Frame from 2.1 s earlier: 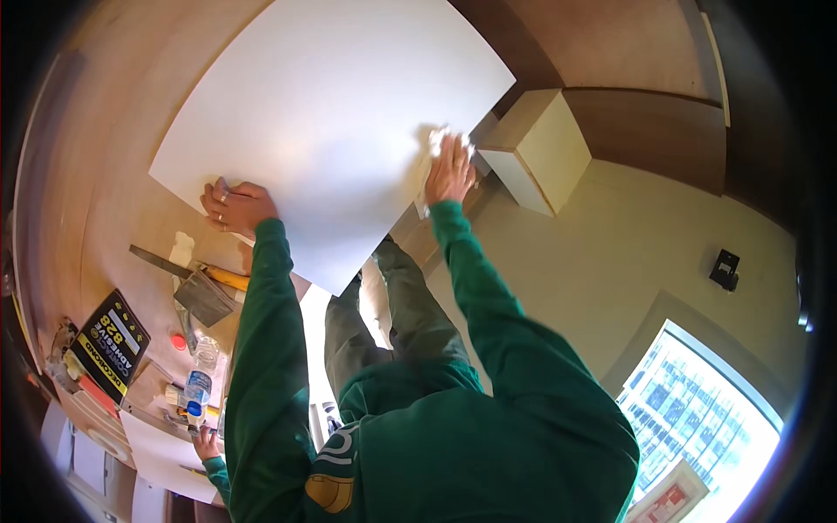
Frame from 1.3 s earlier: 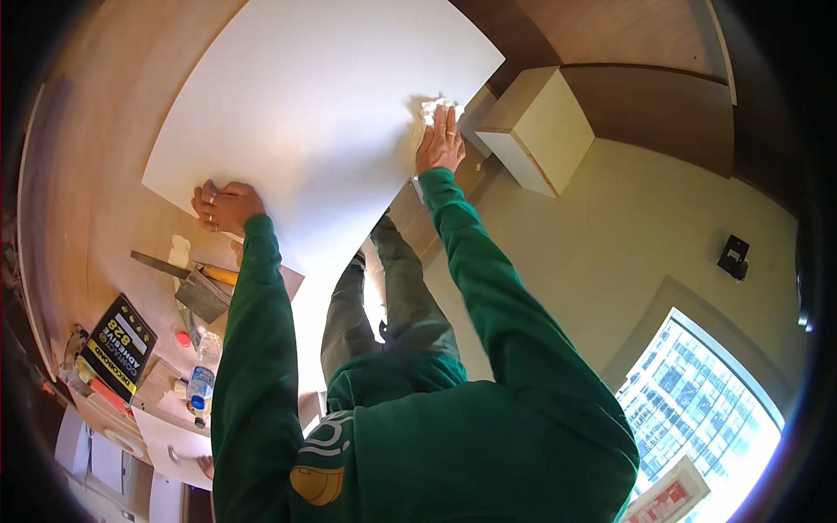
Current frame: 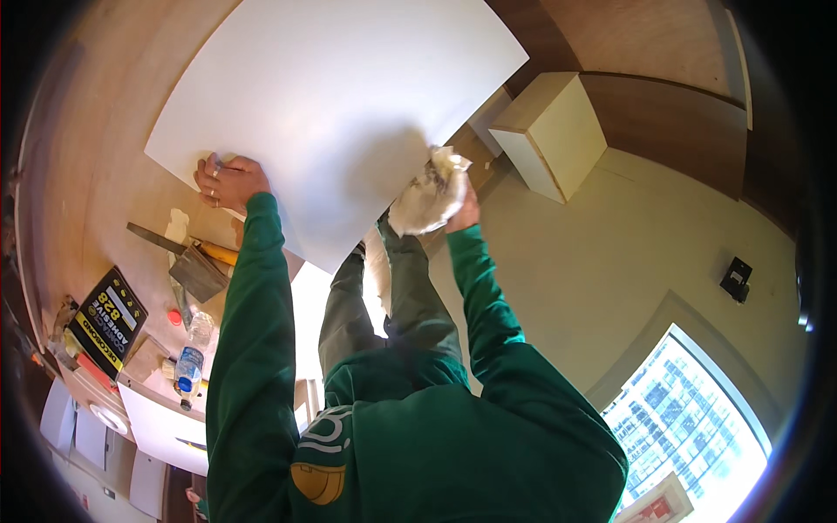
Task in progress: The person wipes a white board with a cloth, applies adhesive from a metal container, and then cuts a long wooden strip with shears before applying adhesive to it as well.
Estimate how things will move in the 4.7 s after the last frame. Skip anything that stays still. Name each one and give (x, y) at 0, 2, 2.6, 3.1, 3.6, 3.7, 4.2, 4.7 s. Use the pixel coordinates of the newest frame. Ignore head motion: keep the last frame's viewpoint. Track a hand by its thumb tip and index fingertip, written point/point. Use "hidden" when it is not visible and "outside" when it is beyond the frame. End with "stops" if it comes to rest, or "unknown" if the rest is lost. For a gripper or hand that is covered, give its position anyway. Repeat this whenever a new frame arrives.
white cloth: (430, 192) (471, 102) (441, 133) (395, 261) (370, 287) (369, 298) (345, 302) (312, 306)
left hand: (228, 162)/(214, 155) (235, 158)/(223, 150) (234, 153)/(218, 145) (290, 238)/(288, 228) (360, 299)/(357, 285) (360, 308)/(359, 293) (274, 394)/(238, 404) (268, 374)/(231, 365)
right hand: (458, 177)/(449, 163) (442, 111)/(461, 88) (411, 166)/(423, 132) (410, 233)/(389, 242) (387, 254)/(374, 224) (379, 294)/(360, 261) (344, 310)/(332, 291) (309, 312)/(295, 273)

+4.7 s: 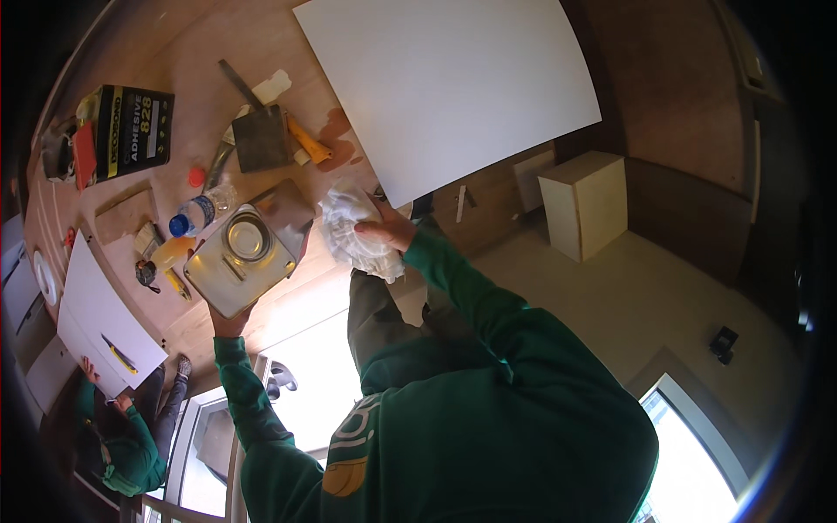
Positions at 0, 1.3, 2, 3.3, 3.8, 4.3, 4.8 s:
white cloth: (356, 230) (416, 204) (385, 218) (346, 57) (394, 91) (481, 127) (471, 149)
rectangular metal can: (249, 252) (386, 169) (306, 212) (241, 253) stops
left hand: (256, 293)/(221, 263) (345, 230)/(285, 181) (296, 270)/(233, 237) (253, 287)/(209, 261) (298, 295)/(254, 286) (354, 266)/(323, 243) (359, 156)/(343, 140)
right hand: (355, 230)/(351, 193) (423, 152)/(390, 162) (367, 175)/(348, 179) (350, 75)/(344, 69) (392, 118)/(386, 112) (476, 148)/(475, 139) (475, 161)/(473, 155)

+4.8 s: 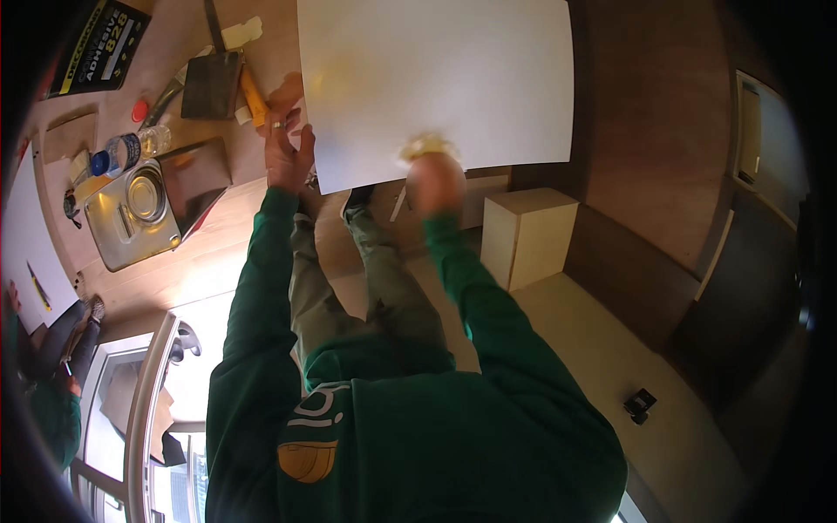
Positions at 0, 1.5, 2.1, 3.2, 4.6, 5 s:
white cloth: (428, 154) (441, 63) (361, 94) (343, 22) outside outside
left hand: (307, 130)/(296, 108) (280, 109)/(267, 95) (280, 111)/(267, 93) (359, 53)/(347, 23) (395, 9)/outside (389, 5)/outside
right hand: (427, 167)/(427, 161) (427, 79)/(427, 73) (372, 83)/(380, 71) (517, 110)/(519, 102) stops

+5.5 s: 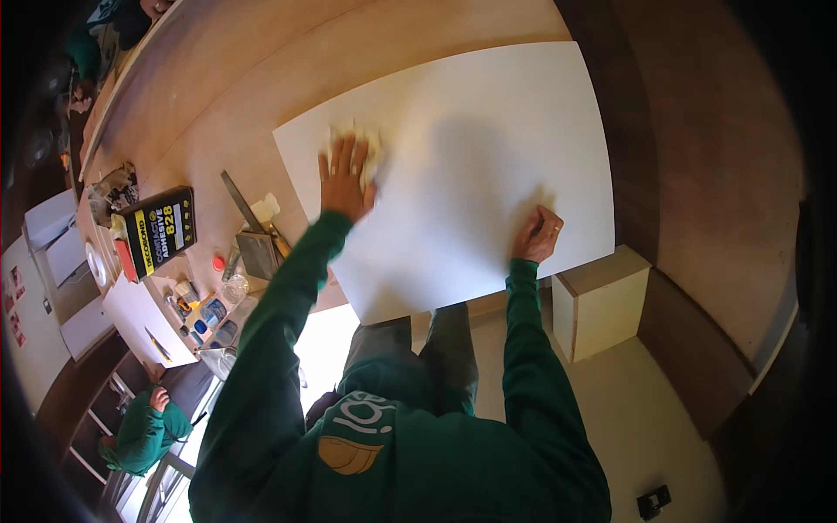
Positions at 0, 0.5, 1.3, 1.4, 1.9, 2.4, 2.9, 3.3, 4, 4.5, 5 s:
white cloth: (354, 149) (453, 84) (569, 63) (567, 61) (574, 110) (567, 265) (581, 256) (591, 251) (568, 236) (538, 231) (547, 217)
left hand: (370, 181)/(363, 140) (464, 114)/(464, 76) (567, 98)/(578, 67) (569, 91)/(578, 60) (571, 146)/(592, 118) (549, 282)/(583, 262) (564, 274)/(594, 256) (573, 270)/(601, 251) (546, 256)/(577, 235) (527, 255)/(548, 223) (534, 247)/(559, 217)
right hand: (540, 215)/(540, 209) (532, 216)/(538, 209) (582, 253)/(591, 242) (588, 260)/(595, 250) (568, 317)/(575, 309) (547, 327)/(552, 322) (544, 325)/(550, 321) (535, 329)/(541, 325) (534, 326)/(535, 324) (534, 322)/(533, 319) (544, 311)/(543, 309)

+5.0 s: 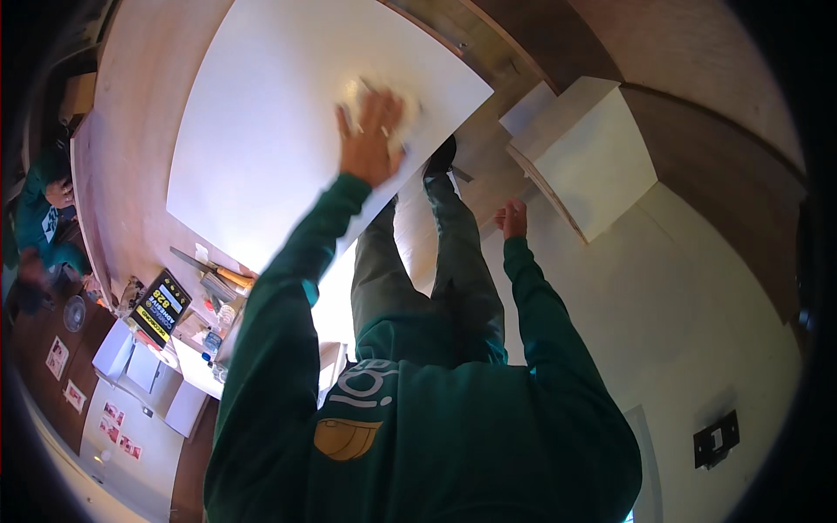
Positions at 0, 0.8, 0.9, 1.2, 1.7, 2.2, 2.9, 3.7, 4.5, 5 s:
white cloth: (381, 111) (354, 124) (350, 161) (238, 69) (236, 139) (259, 149) (192, 167) (202, 188) (202, 190) (208, 110)
left hand: (394, 148)/(391, 102) (366, 157)/(350, 113) (365, 192)/(355, 144) (267, 65)/(241, 43) (268, 149)/(241, 127) (284, 166)/(263, 137) (230, 167)/(207, 151) (211, 187)/(191, 173) (212, 187)/(189, 174) (229, 110)/(200, 97)
right hand: (508, 200)/(509, 197) (490, 199)/(492, 197) (495, 192)/(495, 190) (500, 197)/(500, 196) (488, 183)/(490, 180) (479, 198)/(481, 197) (480, 203)/(482, 201) (460, 206)/(465, 204) (461, 207)/(465, 206) (476, 211)/(480, 211)

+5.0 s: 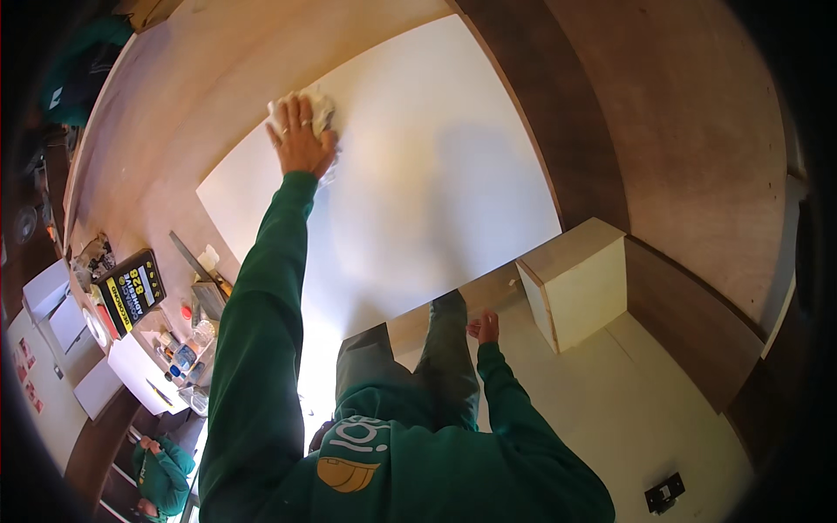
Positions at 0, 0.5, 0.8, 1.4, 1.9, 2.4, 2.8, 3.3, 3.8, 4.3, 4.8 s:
white cloth: (306, 118) (457, 96) (428, 94) (432, 52) (532, 234) (304, 298) (395, 256) (277, 284) (352, 317) (331, 333) (353, 383)
left hand: (326, 132)/(304, 99) (462, 124)/(463, 81) (441, 110)/(438, 70) (444, 67)/(445, 34) (522, 270)/(547, 232) (318, 308)/(301, 281) (408, 279)/(397, 246) (304, 298)/(278, 276) (380, 337)/(353, 313) (361, 347)/(327, 330) (340, 401)/(347, 383)
right hand: (484, 310)/(483, 309) (512, 306)/(509, 305) (530, 304)/(525, 302) (532, 308)/(528, 306) (525, 310)/(522, 305) (505, 332)/(503, 330) (487, 320)/(486, 314) (471, 321)/(471, 315) (458, 328)/(459, 319) (462, 321)/(464, 313) (375, 354)/(370, 334)

